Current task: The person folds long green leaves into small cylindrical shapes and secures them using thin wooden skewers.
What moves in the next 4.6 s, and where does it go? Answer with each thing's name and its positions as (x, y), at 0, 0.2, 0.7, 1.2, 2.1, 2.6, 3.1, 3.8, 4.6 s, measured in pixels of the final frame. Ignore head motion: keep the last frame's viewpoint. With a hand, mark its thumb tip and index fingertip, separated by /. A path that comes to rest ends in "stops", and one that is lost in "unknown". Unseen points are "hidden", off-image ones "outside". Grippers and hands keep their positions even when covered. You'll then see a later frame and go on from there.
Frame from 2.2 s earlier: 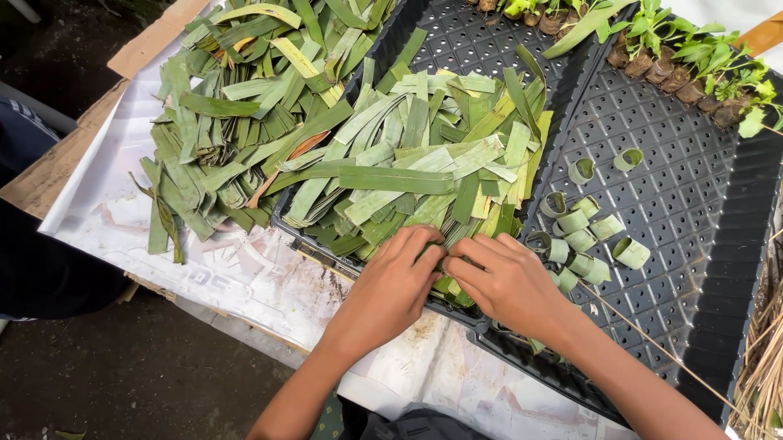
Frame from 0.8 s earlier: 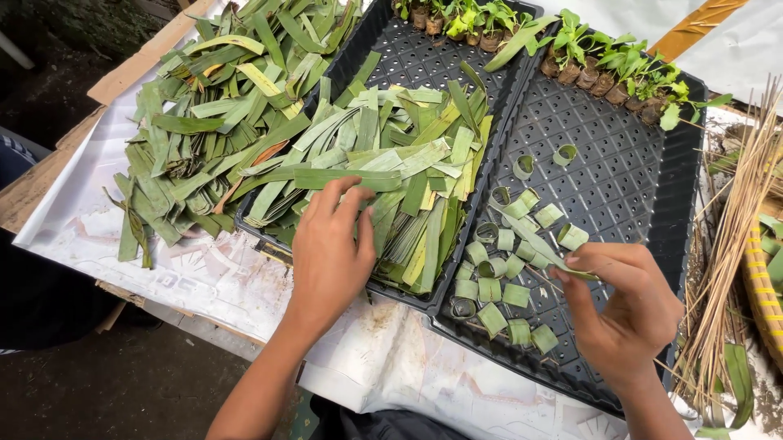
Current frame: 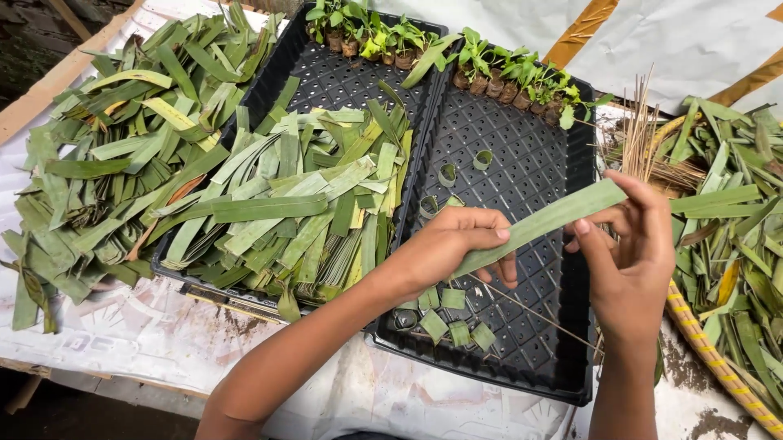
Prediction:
green leaf strip: (538, 225) (535, 228) (540, 195) (510, 210) (493, 207) (486, 198) (507, 199) (519, 189) (502, 199)
thin wooden skewer: (541, 318) (541, 318) (541, 318) (541, 318) (541, 318) (541, 318) (541, 318) (541, 318) (568, 328)
left hand: (510, 234)/(505, 259) (505, 238)/(503, 262) (495, 213)/(498, 233) (504, 212)/(513, 223) (485, 196)/(502, 201) (480, 190)/(495, 180) (483, 200)/(504, 181) (497, 206)/(503, 194) (484, 209)/(492, 204)
right hand: (579, 220)/(611, 178) (583, 213)/(592, 202) (584, 158)/(611, 172) (531, 199)/(524, 194) (499, 214)/(505, 205) (472, 245)/(486, 211) (499, 212)/(510, 208) (514, 200)/(518, 201) (484, 287)/(487, 279)

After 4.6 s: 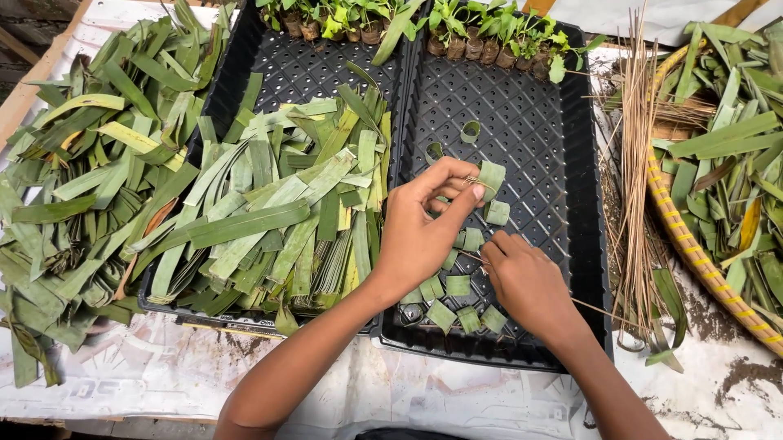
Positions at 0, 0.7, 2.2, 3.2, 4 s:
green leaf strip: (491, 178) (483, 181) (487, 183) (473, 197) (484, 188)
thin wooden skewer: (580, 303) (495, 208) hidden hidden hidden
left hand: (473, 192)/(481, 185) (474, 193)/(481, 186) (470, 195)/(491, 186) (470, 189)/(477, 196) (474, 193)/(475, 200)
right hand: (488, 266)/(490, 257) (509, 220)/(484, 215) (502, 202)/(489, 219) (490, 203)/(486, 219) (495, 201)/(499, 213)

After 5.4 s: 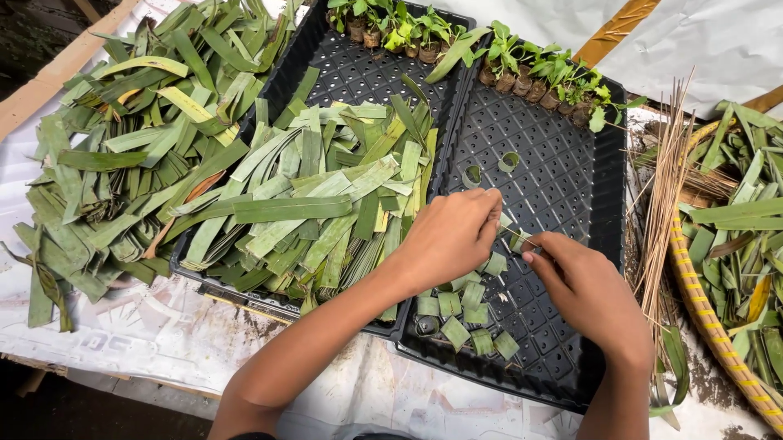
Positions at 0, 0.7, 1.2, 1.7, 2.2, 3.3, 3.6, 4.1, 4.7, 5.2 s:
green leaf strip: hidden hidden hidden hidden hidden (511, 256) (554, 255) (541, 264) (521, 255) (523, 235)
left hand: (488, 217)/(491, 224) (471, 258)/(507, 223) (337, 262)/(338, 250) (347, 289)/(351, 274) (344, 277)/(341, 278) (462, 279)/(460, 274) (544, 273)/(524, 284) (549, 258)/(540, 267) (526, 237)/(536, 246) (516, 220)/(534, 207)
right hand: (528, 256)/(533, 267) (490, 273)/(497, 277) (403, 262)/(403, 257) (376, 270)/(373, 261) (369, 271)/(371, 262) (555, 229)/(553, 229) (600, 225)/(607, 221) (563, 250)/(561, 235) (557, 247)/(556, 223) (532, 263)/(524, 232)

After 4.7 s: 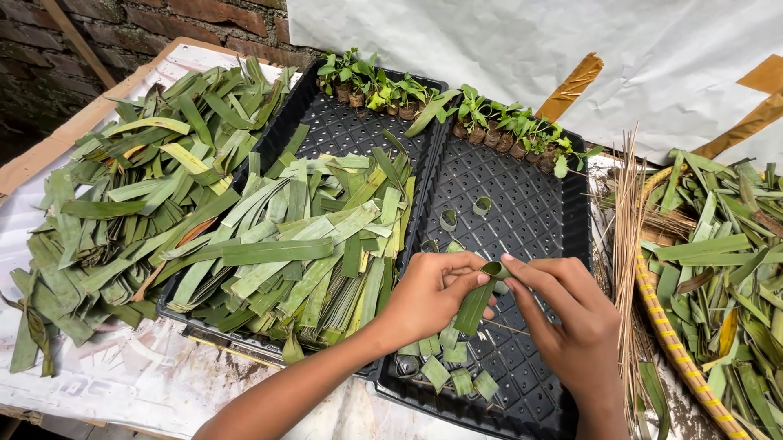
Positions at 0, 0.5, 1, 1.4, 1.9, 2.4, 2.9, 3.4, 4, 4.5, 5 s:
green leaf strip: (482, 291) (482, 272) (492, 272) (500, 274) (504, 267) (489, 258) (483, 249) (479, 248) (484, 258) stops
thin wooden skewer: (511, 329) (511, 329) (511, 329) (511, 329) (511, 329) (511, 329) (572, 351) (576, 367) (492, 276) (529, 316) (572, 363)
left hand: (488, 274)/(498, 283) (477, 259)/(494, 246) (478, 271)/(501, 255) (479, 269)/(497, 241) (494, 280)/(498, 270) (480, 267)/(484, 259) (478, 258)/(481, 256) (471, 255)/(473, 251) (477, 267)/(480, 264) (478, 271)/(479, 267) (471, 277)/(480, 267)
right hand: (511, 282)/(507, 260) (490, 297)/(478, 269) (502, 284)/(507, 283) (504, 281)/(505, 283) (504, 280)/(506, 279) (504, 278)/(502, 286) (483, 329)/(496, 322) (485, 313)/(485, 311) (500, 283)/(493, 281) (501, 285)/(494, 286) (493, 284)/(483, 294)

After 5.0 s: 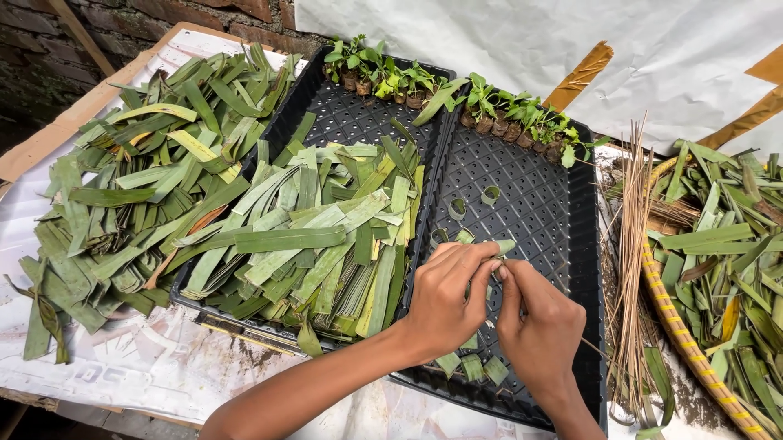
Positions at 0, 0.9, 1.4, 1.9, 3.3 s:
thin wooden skewer: (590, 345) (508, 256) (503, 264) (504, 258) hidden
left hand: (489, 261)/(498, 252) (490, 242)/(490, 252) (491, 248)/(488, 256) (490, 242)/(488, 250) (495, 255)/(498, 263)

